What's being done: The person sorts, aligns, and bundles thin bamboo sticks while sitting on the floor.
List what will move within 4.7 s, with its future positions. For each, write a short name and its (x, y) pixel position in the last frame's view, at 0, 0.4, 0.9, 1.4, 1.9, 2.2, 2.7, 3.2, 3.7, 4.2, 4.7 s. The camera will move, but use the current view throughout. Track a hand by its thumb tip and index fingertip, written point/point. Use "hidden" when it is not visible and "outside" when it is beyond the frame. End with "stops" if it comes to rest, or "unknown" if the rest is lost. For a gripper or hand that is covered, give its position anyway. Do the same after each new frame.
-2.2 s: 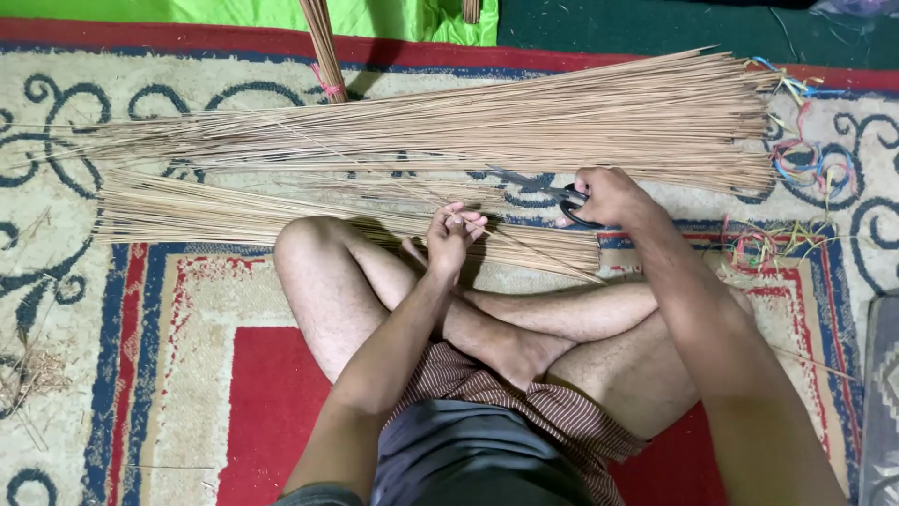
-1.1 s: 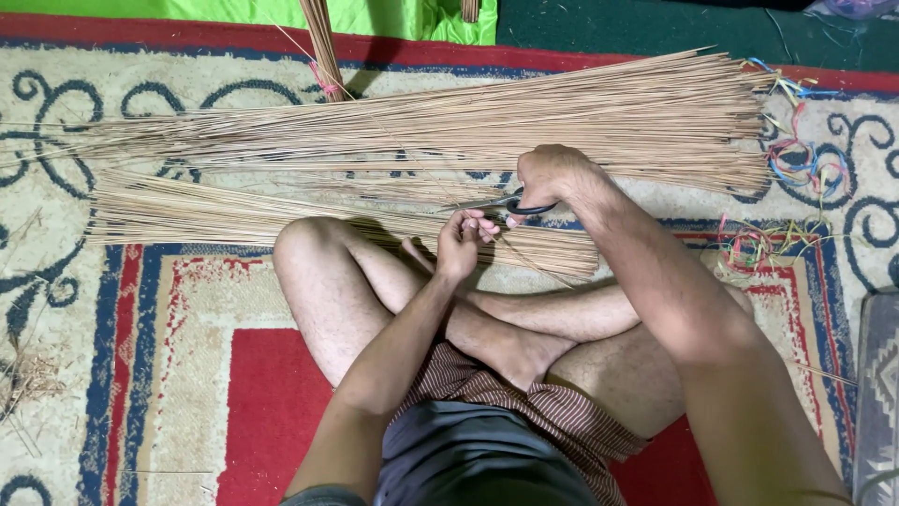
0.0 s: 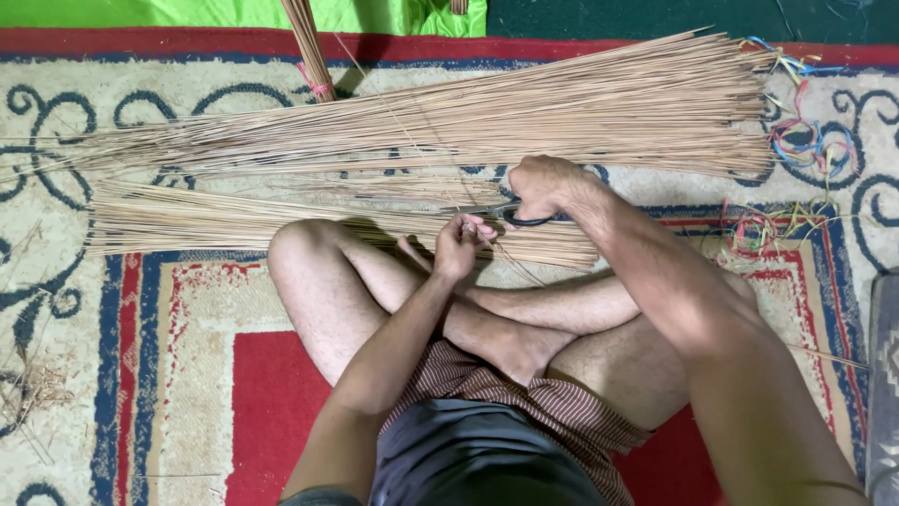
black-handled scissors: (492, 211) (491, 213) (491, 209) (553, 182) (547, 187) stops
thin bamboo stick: (471, 218) (472, 221) (473, 224) (605, 281) (608, 256) (601, 244) (605, 249) (592, 250) (588, 246) (547, 230) (491, 226)
left hand: (470, 223)/(481, 220) (472, 224)/(482, 221) (470, 224)/(481, 221) (451, 219)/(460, 212) (432, 205)/(438, 198) (395, 184)/(401, 176) (441, 206)/(427, 171) (461, 231)/(466, 227) (465, 229)/(462, 222) (449, 224)/(449, 218) (457, 230)/(460, 227)
right hand: (521, 225)/(536, 205) (512, 231)/(530, 211) (516, 223)/(528, 209) (571, 214)/(579, 206) (524, 230)/(519, 238) (556, 234)/(550, 240) (530, 230)/(524, 233) (510, 244)/(507, 245) (537, 243)/(533, 243) (544, 239)/(539, 238) (510, 236)/(506, 238)

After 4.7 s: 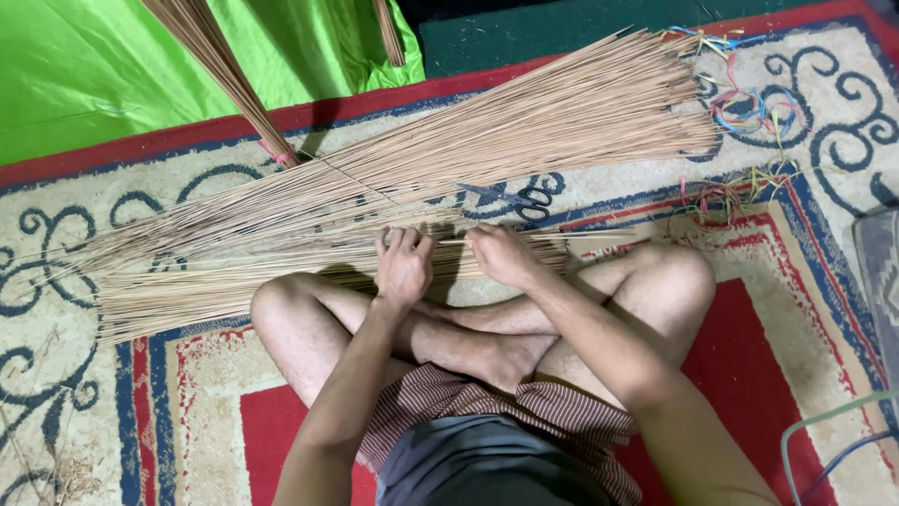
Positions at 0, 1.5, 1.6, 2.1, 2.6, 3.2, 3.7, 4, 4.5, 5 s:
thin bamboo stick: (457, 242) (355, 249) (354, 250) (353, 252) (353, 252) hidden hidden hidden hidden hidden
thin bamboo tip offcut: (361, 183) (361, 183) (361, 183) (361, 183) (361, 183) (361, 183) (361, 183) (350, 175) (374, 173) (395, 200)
left hand: (425, 251)/(427, 248) (412, 246)/(407, 247) (412, 246)/(410, 245) (411, 246)/(409, 246) (408, 248)/(407, 248) (410, 251)/(406, 246) (374, 209)/(377, 200) (384, 212)/(379, 192) (442, 200)/(422, 182) (488, 227)/(450, 217)
right hand: (476, 247)/(474, 249) (570, 233)/(565, 230) (570, 235)/(564, 231) (569, 232)/(565, 228) (564, 233)/(561, 231) (567, 232)/(560, 231) (533, 230)/(531, 226) stops

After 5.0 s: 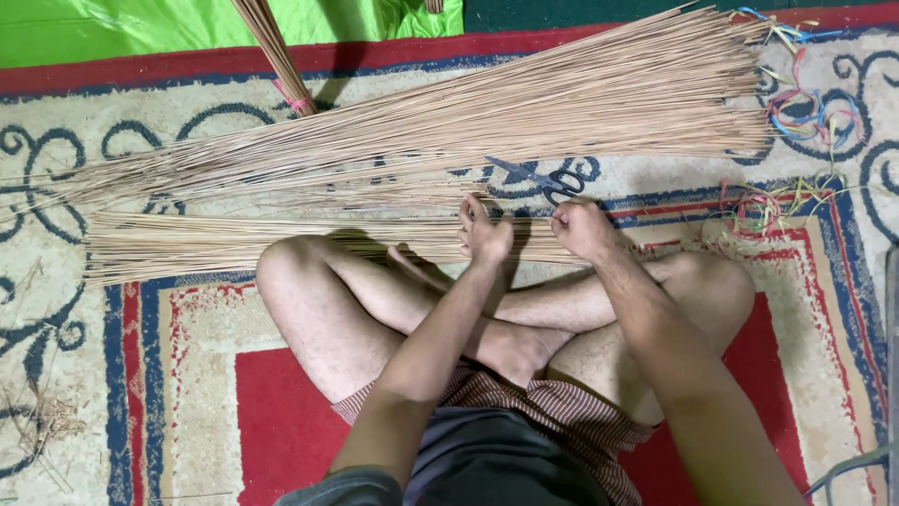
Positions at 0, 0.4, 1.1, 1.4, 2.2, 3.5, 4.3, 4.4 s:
thin bamboo tip offcut: (414, 171) (404, 194) hidden hidden hidden hidden hidden hidden
thin bamboo stick: hidden hidden hidden hidden (409, 166) (428, 200) (411, 213) (412, 211)
left hand: (511, 212)/(471, 196) (490, 214)/(471, 197) (461, 192)/(453, 184) (470, 189)/(460, 181) (468, 182)/(453, 185) (479, 225)/(475, 213) (464, 223)/(460, 220) (442, 217)/(438, 215)
right hand: (554, 223)/(554, 219) (531, 209)/(528, 194) (540, 213)/(542, 189) (539, 216)/(539, 189) (539, 219)/(540, 195) (498, 221)/(503, 221) (514, 227)/(518, 226) (535, 227)/(537, 224)

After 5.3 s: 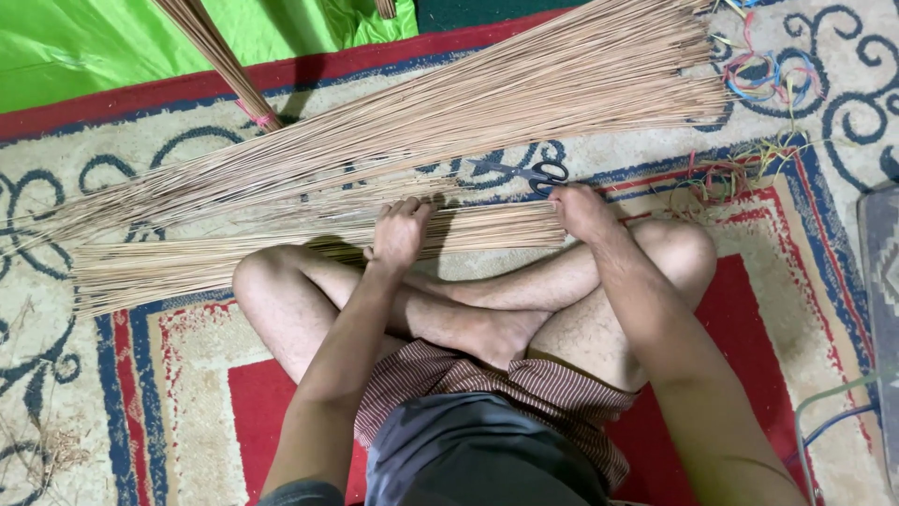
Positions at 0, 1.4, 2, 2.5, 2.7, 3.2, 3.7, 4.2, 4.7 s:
thin bamboo stick: (344, 221) (337, 230) (333, 232) (335, 230) (337, 226) (344, 226) (344, 229) (334, 221) (363, 219)
left hand: (430, 213)/(426, 212) (407, 224)/(417, 191) (415, 207)/(406, 183) (432, 221)/(432, 202) (433, 224)/(435, 221) (439, 209)/(436, 219) (443, 210)/(442, 222) (443, 221)/(444, 228) (462, 225)/(462, 216)
right hand: (555, 208)/(550, 208) (554, 217)/(551, 219) (553, 217)/(551, 219) (550, 213)/(546, 209) (553, 211)/(546, 204) (565, 172)/(574, 157) (570, 173)/(583, 157) (548, 178)/(560, 147) (507, 214)/(504, 218)

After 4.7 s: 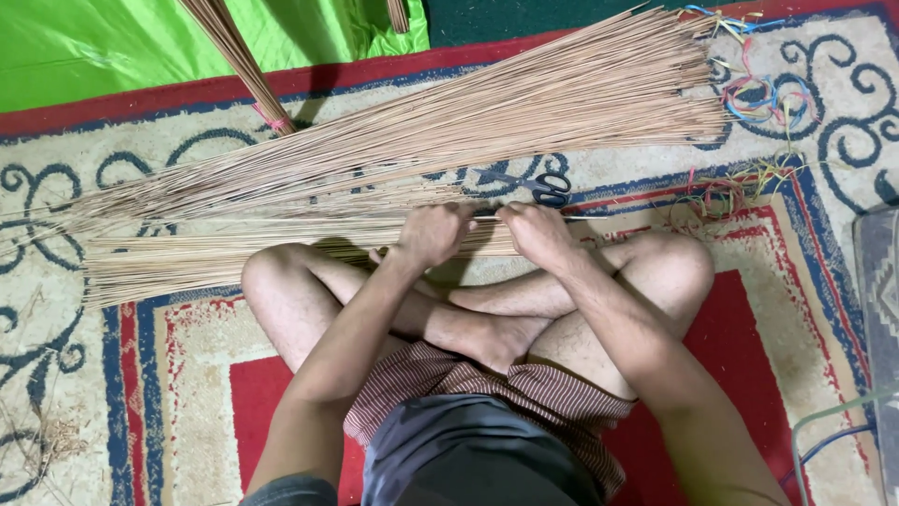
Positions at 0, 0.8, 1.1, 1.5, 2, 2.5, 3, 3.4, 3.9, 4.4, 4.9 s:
thin bamboo stick: (372, 219) (416, 214) (428, 219) (447, 215) (460, 215) (465, 217) (465, 212) (453, 205) (453, 215) (451, 221) (437, 219)
left hand: (469, 228)/(469, 220) (423, 218)/(432, 218) (442, 226)/(456, 224) (419, 226)/(429, 224) (421, 231)/(434, 225) (445, 226)/(451, 224) (440, 215)/(449, 204) (406, 203)/(405, 185) (392, 201)/(394, 188) (391, 207)/(393, 201) (393, 207)/(393, 201)
right hand: (512, 221)/(509, 225) (528, 213)/(528, 215) (497, 225)/(491, 223) (527, 220)/(524, 216) (531, 214)/(527, 213) (516, 216)/(511, 216) (495, 220)/(492, 219) (504, 218)/(495, 222) (517, 228)/(513, 237) (555, 191)/(556, 180) (556, 192)/(568, 179)

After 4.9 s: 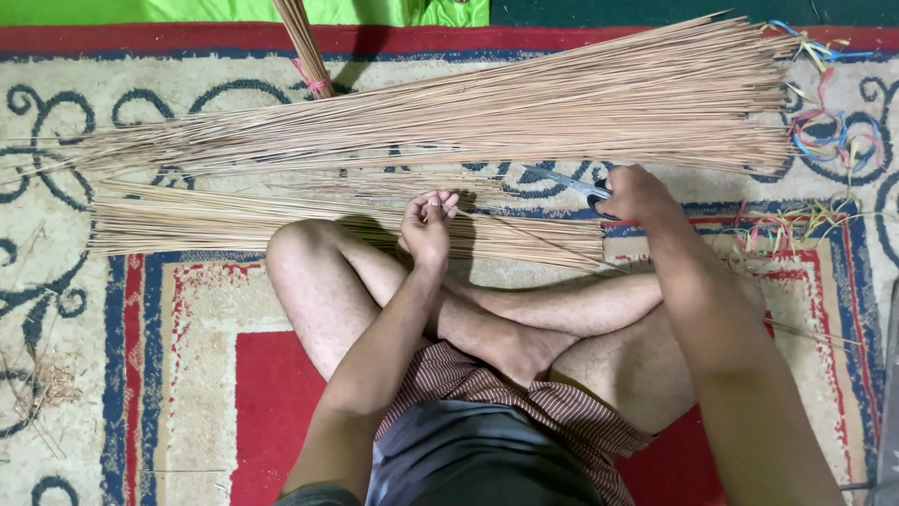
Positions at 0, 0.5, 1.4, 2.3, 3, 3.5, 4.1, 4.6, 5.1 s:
black-handled scissors: (582, 187) (494, 188) (484, 191) (530, 169) (558, 200) stops
thin bamboo stick: (475, 219) (466, 218) (468, 219) (572, 282) (603, 259) (605, 254) (581, 228) (550, 233) (503, 232)
left hand: (430, 200)/(431, 193) (437, 203)/(441, 192) (448, 206)/(452, 197) (447, 208)/(451, 202) (423, 198)/(424, 192) (402, 187)/(347, 187) (426, 215)/(433, 217) (457, 231)/(462, 226) (469, 244)/(462, 232)
right hand: (600, 209)/(614, 197) (510, 223)/(541, 195) (493, 221)/(520, 196) (544, 205)/(562, 190) (524, 234)/(520, 241) (532, 237)/(527, 240) (541, 229)/(542, 231) (505, 236)/(505, 234) (510, 239)/(513, 241)

